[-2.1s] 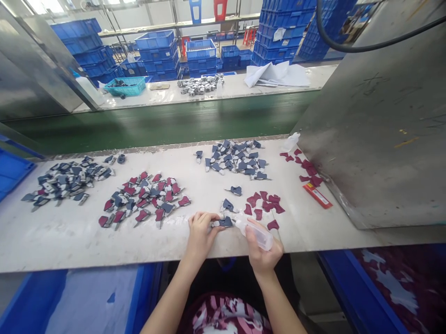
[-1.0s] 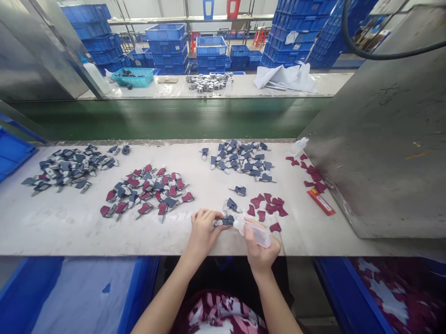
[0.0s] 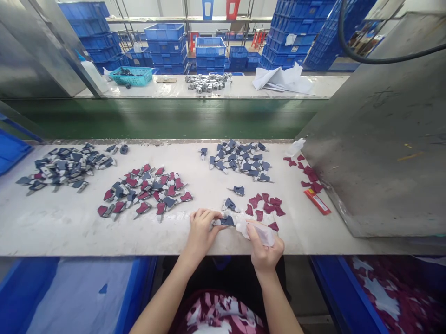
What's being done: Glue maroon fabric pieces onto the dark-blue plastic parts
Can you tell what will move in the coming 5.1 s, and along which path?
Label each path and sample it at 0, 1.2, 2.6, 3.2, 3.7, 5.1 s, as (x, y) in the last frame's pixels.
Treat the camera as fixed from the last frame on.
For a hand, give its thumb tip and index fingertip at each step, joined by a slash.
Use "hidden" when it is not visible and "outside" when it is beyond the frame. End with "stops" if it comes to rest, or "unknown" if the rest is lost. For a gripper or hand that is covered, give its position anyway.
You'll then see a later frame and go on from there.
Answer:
translucent glue bottle: (259, 233) (312, 221) stops
dark-blue plastic part: (226, 221) (225, 219) (229, 222) (230, 221) (239, 237) (234, 232)
maroon fabric piece: (274, 225) (274, 225) (232, 224) (234, 223) (243, 241) (237, 229)
left hand: (223, 224)/(222, 220) (223, 221)/(221, 219) (229, 229)/(227, 222) (234, 227)/(227, 221) (246, 241)/(229, 212) (237, 235)/(235, 223)
right hand: (249, 226)/(246, 224) (299, 233)/(327, 235) (235, 224)/(235, 225) (236, 227)/(234, 228) (249, 237)/(241, 231) (241, 230)/(240, 224)

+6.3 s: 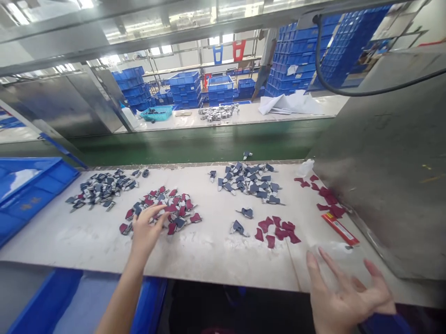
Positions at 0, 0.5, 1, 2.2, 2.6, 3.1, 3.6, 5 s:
translucent glue bottle: (333, 252) (333, 252) (333, 262) (267, 260) (267, 259) (273, 268) (265, 263) (276, 262)
dark-blue plastic part: (247, 155) (247, 155) (240, 145) (235, 245) stops
left hand: (168, 212)/(167, 208) (227, 156)/(223, 152) (233, 153)/(230, 151) (233, 252)/(233, 245) stops
right hand: (308, 252)/(324, 252) (301, 244)/(331, 241) (301, 247)/(334, 254) (258, 254)/(258, 252) (260, 252)/(259, 251) (266, 259)/(265, 259) (256, 256)/(256, 253) (268, 255)/(266, 257)

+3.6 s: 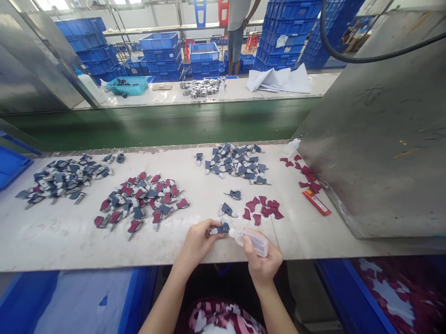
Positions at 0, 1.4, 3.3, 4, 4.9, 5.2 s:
translucent glue bottle: (252, 241) (262, 239) (319, 209) stops
dark-blue plastic part: (222, 228) (223, 228) hidden (220, 227) (237, 232) (238, 237)
dark-blue plastic part: hidden (289, 131) (263, 128) hidden hidden hidden
maroon fabric piece: (278, 215) (278, 215) (278, 215) (283, 215) (240, 236) (238, 241)
left hand: (222, 234)/(221, 228) (222, 235)/(221, 228) (268, 135)/(265, 129) (221, 225)/(218, 211) (235, 239)/(238, 228) (239, 246)/(240, 233)
right hand: (244, 235)/(243, 233) (255, 233)/(252, 235) (276, 214)/(276, 212) (287, 221)/(281, 217) (248, 239)/(242, 227) (249, 242)/(244, 238)

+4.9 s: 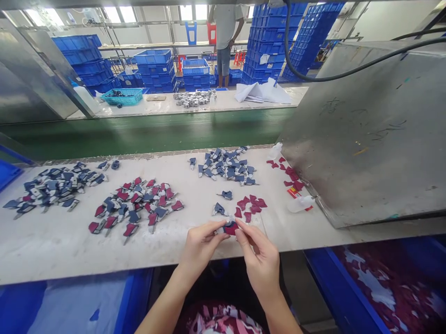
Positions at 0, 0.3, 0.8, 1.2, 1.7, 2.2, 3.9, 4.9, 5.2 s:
translucent glue bottle: (300, 204) (300, 204) (300, 204) (300, 204) (300, 204) (300, 204) (300, 204) (282, 232) (264, 230)
dark-blue plastic part: (229, 226) (229, 230) (232, 231) (234, 237) (235, 236) (233, 231) (174, 214) stops
dark-blue plastic part: (220, 209) (220, 209) (220, 209) (220, 209) (220, 209) (220, 209) (220, 209) (223, 221) (220, 219)
maroon fabric piece: (231, 229) (229, 233) (236, 236) (238, 243) (237, 239) (235, 235) (175, 213) stops
left hand: (227, 233)/(230, 223) (230, 238)/(231, 227) (235, 236)/(228, 217) (235, 242)/(228, 218) (234, 244)/(231, 228) (232, 240)/(235, 227) (176, 216)/(176, 205) (223, 226)/(223, 223) (217, 223)/(217, 222)
right hand: (238, 231)/(232, 220) (239, 233)/(234, 230) (240, 233)/(239, 218) (242, 238)/(234, 232) (242, 235)/(232, 227) (239, 228)/(231, 229) (279, 211)/(289, 206) (264, 224)/(270, 219) (253, 225)/(254, 222)

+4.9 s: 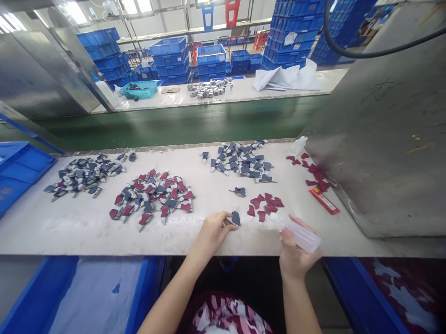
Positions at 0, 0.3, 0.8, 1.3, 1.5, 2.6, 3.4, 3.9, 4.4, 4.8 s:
translucent glue bottle: (301, 236) (280, 230) (288, 229) (271, 226) (271, 226) (279, 233) (262, 225) (268, 229) (275, 230) (262, 226)
left hand: (234, 223)/(234, 220) (228, 219)/(228, 219) (241, 221)/(241, 211) (235, 219)/(238, 217) stops
right hand: (281, 226)/(288, 220) (267, 226)/(268, 222) (280, 225)/(276, 222) (261, 222)/(263, 219) (261, 222)/(263, 219) (269, 225)/(269, 224) (253, 221)/(255, 219) (261, 223)/(262, 222) (269, 222)/(268, 226) (256, 221)/(257, 221)

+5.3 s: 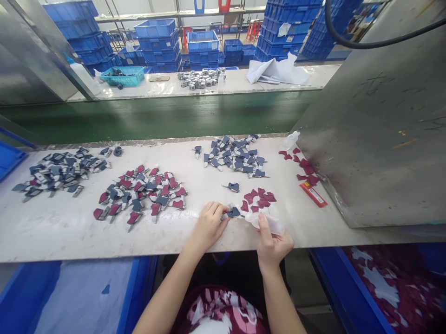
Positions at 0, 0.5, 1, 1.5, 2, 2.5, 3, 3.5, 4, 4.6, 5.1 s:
translucent glue bottle: (267, 224) (299, 208) (296, 202) stops
dark-blue plastic part: (233, 212) (230, 211) (222, 219) (219, 217) (224, 218) (227, 220) (230, 228) (231, 225) (228, 222) (222, 228) (224, 230)
maroon fabric piece: (254, 209) (254, 209) (254, 209) (248, 214) (224, 222) (230, 222) (233, 235) (236, 231) (231, 223) (225, 224) (222, 226)
left hand: (228, 216)/(230, 215) (225, 215)/(229, 211) (217, 219)/(221, 217) (212, 221)/(217, 215) (219, 226)/(222, 217) (228, 225)/(224, 217) (228, 235)/(228, 223) (227, 234)/(227, 223) (223, 229)/(226, 217) (228, 230)/(226, 224) (227, 231)/(227, 226)
right hand: (260, 215)/(258, 220) (288, 209)/(306, 209) (279, 207)/(305, 204) (247, 212)/(250, 216) (228, 221)/(230, 222) (233, 224)/(233, 220) (236, 231)/(231, 224) (232, 230)/(228, 220) (228, 228)/(232, 210) (235, 225)/(224, 227) (225, 231)/(223, 225)

